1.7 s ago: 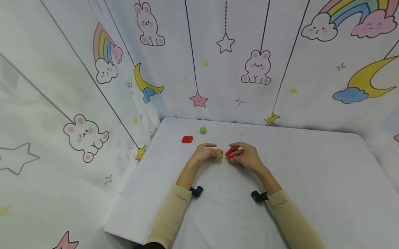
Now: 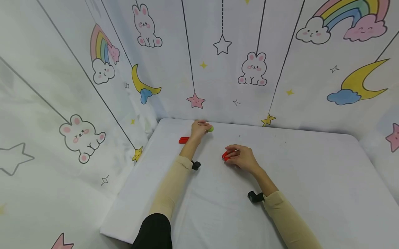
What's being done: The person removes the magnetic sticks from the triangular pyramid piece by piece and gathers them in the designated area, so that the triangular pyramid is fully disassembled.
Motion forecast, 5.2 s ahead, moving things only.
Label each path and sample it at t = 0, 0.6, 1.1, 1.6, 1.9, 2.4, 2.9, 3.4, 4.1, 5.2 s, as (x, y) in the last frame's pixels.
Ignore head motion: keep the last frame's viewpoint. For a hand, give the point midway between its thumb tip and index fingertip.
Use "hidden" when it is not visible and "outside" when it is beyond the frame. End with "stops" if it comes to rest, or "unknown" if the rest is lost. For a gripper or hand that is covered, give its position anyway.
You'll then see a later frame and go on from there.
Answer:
left hand: (209, 124) (212, 124) (214, 125) (214, 126) (212, 124) (208, 121) (211, 132) (219, 143) (227, 149) (230, 155)
right hand: (228, 156) (228, 156) (228, 156) (228, 156) (228, 157) (228, 156) (229, 155) (231, 152) (242, 153) (238, 156)

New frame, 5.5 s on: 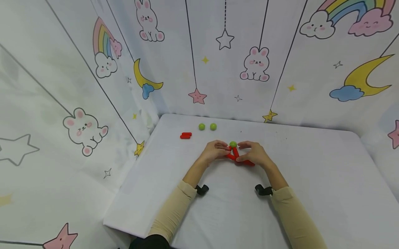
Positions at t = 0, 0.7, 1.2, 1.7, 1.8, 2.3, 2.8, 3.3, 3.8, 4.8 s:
red magnetic stick: (231, 157) (230, 157) (223, 150) (212, 143) (210, 142) (193, 138) (184, 139) stops
red magnetic stick: (248, 163) (247, 164) (250, 165) (251, 165) (251, 165) (250, 165) (250, 164) (250, 165) (250, 165) (245, 171)
left hand: (230, 149) (228, 150) (220, 143) (208, 136) (206, 135) (189, 133) (180, 135) (178, 136) (177, 134) (185, 127)

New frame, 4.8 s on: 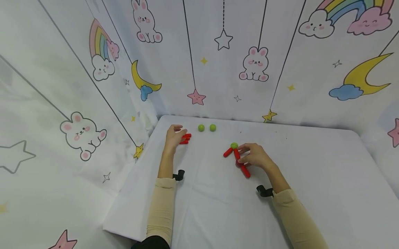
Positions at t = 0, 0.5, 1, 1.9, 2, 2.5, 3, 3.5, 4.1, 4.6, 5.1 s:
red magnetic stick: (246, 172) (237, 167) (233, 163) (229, 164) (229, 164) (230, 162) (229, 161) (230, 161) (229, 159) (221, 152) (204, 144)
left hand: (185, 128) (189, 129) (200, 132) (224, 145) (225, 147) (228, 151) (230, 152) (229, 152) (225, 148) (217, 143) (200, 138)

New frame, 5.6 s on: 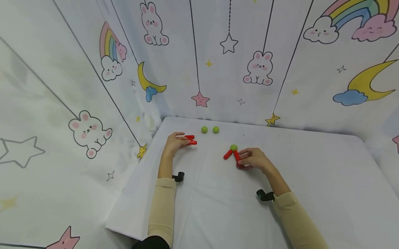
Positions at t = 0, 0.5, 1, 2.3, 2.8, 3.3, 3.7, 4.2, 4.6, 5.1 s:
dark red magnetic ball: (240, 165) (240, 165) (240, 165) (237, 167) (237, 166) (227, 167) (227, 167) (225, 162) stops
red magnetic stick: (192, 142) (186, 144) stops
left hand: (187, 137) (182, 139) (178, 140) (178, 135) (188, 133) (191, 133) (197, 134) (212, 140) (226, 151) (229, 155)
right hand: (240, 159) (240, 158) (240, 159) (238, 149) (235, 147) (236, 147) (240, 145) stops

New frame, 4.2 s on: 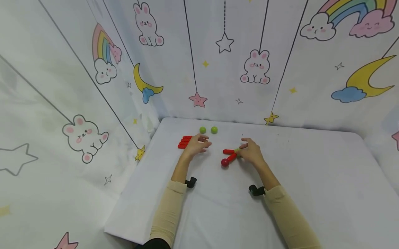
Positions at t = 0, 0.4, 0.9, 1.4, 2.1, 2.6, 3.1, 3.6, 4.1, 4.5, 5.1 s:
dark red magnetic ball: (224, 163) (224, 160) (224, 161) (225, 162) (224, 161) (218, 149) (216, 137) (217, 130) (220, 125) (224, 124) (227, 128)
left hand: (211, 141) (225, 151) (228, 156) (229, 155) (228, 155) (220, 144) (216, 132) (217, 126) (220, 120) (224, 119) (229, 122)

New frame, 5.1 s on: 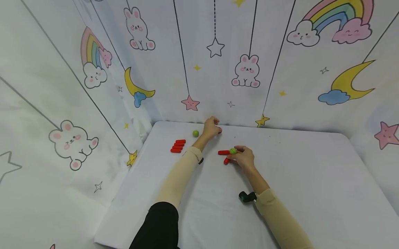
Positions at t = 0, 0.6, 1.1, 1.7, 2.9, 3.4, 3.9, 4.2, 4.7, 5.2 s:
green magnetic ball: (233, 151) (233, 151) (233, 151) (233, 152) (228, 152) (228, 151) (227, 151) stops
left hand: (221, 125) (220, 127) (220, 128) (221, 127) (218, 145) (218, 146) (216, 146) stops

